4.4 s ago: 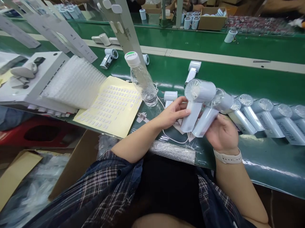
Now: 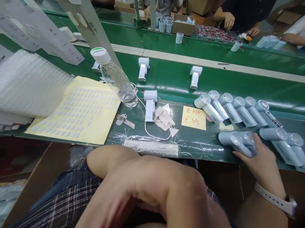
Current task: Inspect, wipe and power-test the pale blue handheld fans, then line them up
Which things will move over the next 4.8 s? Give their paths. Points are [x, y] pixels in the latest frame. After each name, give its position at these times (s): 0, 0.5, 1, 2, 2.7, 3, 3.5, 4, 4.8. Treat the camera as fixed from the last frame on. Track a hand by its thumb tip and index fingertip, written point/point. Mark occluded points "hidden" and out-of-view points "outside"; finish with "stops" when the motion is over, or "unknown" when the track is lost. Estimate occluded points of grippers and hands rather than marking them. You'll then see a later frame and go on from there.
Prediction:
pale blue handheld fan: [150, 104] [150, 104] [150, 95] [136, 92] [135, 95] [138, 97] [131, 98] [133, 100] [151, 105]
pale blue handheld fan: [195, 76] [195, 76] [187, 78] [149, 87] [149, 89] [150, 88] [148, 89] [149, 91] [164, 104]
white charging cable: [156, 137] [156, 137] [156, 137] [158, 141] [144, 139] [145, 140] [150, 138] [156, 142] hidden
small whitish wiping cloth: [164, 118] [164, 118] [164, 118] hidden hidden hidden hidden hidden [182, 108]

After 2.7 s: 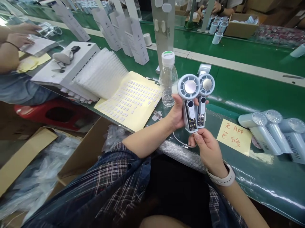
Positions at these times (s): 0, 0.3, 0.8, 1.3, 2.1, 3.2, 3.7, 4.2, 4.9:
pale blue handheld fan: [189, 98] [192, 101] [186, 101] [189, 105] [202, 115] [192, 111] [201, 99] [205, 104] [203, 104]
pale blue handheld fan: [204, 95] [208, 95] [207, 96] [209, 99] [220, 115] [222, 113] [245, 113] stops
white charging cable: [182, 143] [183, 144] [187, 143] [192, 149] hidden hidden [192, 147] stops
small whitish wiping cloth: hidden hidden hidden hidden [235, 124] hidden [194, 134] stops
left hand: [175, 88]/[201, 102] [179, 97]/[199, 109] [171, 92]/[196, 110] [172, 96]/[199, 109] [192, 99]/[205, 125] [183, 97]/[203, 120] [207, 107]/[211, 103] [212, 127]/[207, 113] [211, 126]/[206, 110]
right hand: [194, 132]/[193, 139] [198, 131]/[195, 139] [201, 132]/[198, 139] [202, 134]/[198, 142] [238, 106]/[235, 105] unknown

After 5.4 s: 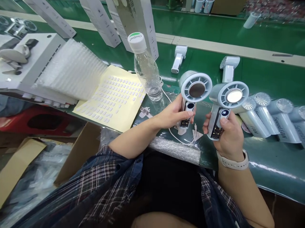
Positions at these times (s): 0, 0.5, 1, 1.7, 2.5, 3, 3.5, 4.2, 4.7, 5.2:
pale blue handheld fan: [193, 98] [192, 97] [191, 96] [200, 100] [199, 102] [201, 104] [194, 97] [198, 101] [207, 104] [197, 123]
pale blue handheld fan: [226, 104] [225, 105] [224, 106] [226, 107] [235, 110] [230, 107] [262, 132] [233, 110] [231, 111] [228, 131]
left hand: [199, 116]/[193, 104] [198, 113]/[191, 102] [198, 106]/[187, 98] [199, 115]/[195, 101] [200, 113]/[202, 102] [200, 112]/[201, 106] [195, 102]/[192, 99] [199, 107]/[197, 101] [201, 115]/[204, 105] [198, 120]/[208, 114]
right hand: [218, 116]/[216, 114] [218, 116]/[215, 112] [226, 111]/[214, 112] [232, 111]/[218, 110] [240, 113]/[229, 109] [231, 112]/[233, 108] [211, 121]/[224, 113] [236, 113]/[225, 112] [236, 116]/[228, 106] [203, 133]/[220, 118]

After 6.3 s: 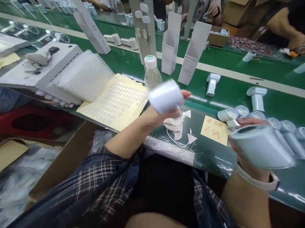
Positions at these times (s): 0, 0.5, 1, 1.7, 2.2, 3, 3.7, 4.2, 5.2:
pale blue handheld fan: [166, 98] [162, 95] [157, 92] [240, 157] outside outside outside hidden hidden
pale blue handheld fan: [257, 98] [257, 98] [257, 98] [257, 98] [257, 98] [245, 83] [198, 110] [194, 107] [187, 102]
pale blue handheld fan: [213, 83] [213, 83] [213, 83] [213, 83] [213, 83] [226, 93] [182, 111] [179, 109] [174, 106]

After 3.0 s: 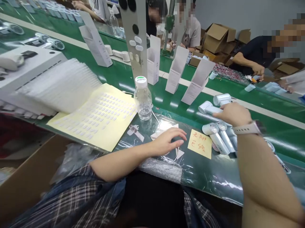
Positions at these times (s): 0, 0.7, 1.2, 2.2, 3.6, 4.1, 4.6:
pale blue handheld fan: [223, 100] [185, 124] [182, 122] [175, 117] [213, 134] [204, 129] [203, 129]
pale blue handheld fan: [209, 109] [170, 123] [169, 121] [165, 118] [188, 129] [178, 121] [181, 124]
white charging cable: [167, 160] [167, 160] [168, 160] [162, 158] [174, 155] stops
left hand: [185, 142]/[186, 142] [170, 124]/[181, 126] unknown
right hand: [212, 114]/[219, 113] [172, 149]/[178, 134] [176, 143]/[178, 145] [169, 145]/[169, 152] [188, 144]/[192, 131] [193, 140]/[195, 134] [191, 140]/[193, 136]

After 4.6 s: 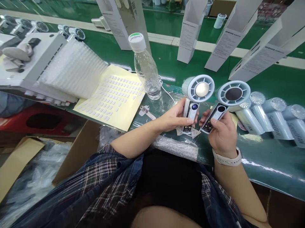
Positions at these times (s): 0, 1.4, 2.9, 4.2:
pale blue handheld fan: [228, 102] [224, 104] [221, 112] [223, 110]
pale blue handheld fan: [195, 98] [193, 98] [193, 102] [201, 106]
left hand: [197, 123]/[194, 106] [197, 114]/[191, 106] [194, 112]/[195, 109] [198, 117]/[198, 108]
right hand: [208, 118]/[212, 112] [212, 115]/[212, 112] [228, 113]/[211, 116] [226, 111]/[218, 108]

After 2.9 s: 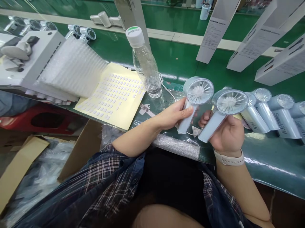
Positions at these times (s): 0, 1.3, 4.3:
pale blue handheld fan: [224, 110] [226, 108] [228, 125]
pale blue handheld fan: [194, 100] [203, 104] [199, 140]
left hand: [196, 111]/[196, 107] [199, 115]/[199, 105] [195, 175]/[201, 115]
right hand: [231, 111]/[213, 115] [229, 109]/[220, 106] [206, 139]/[259, 110]

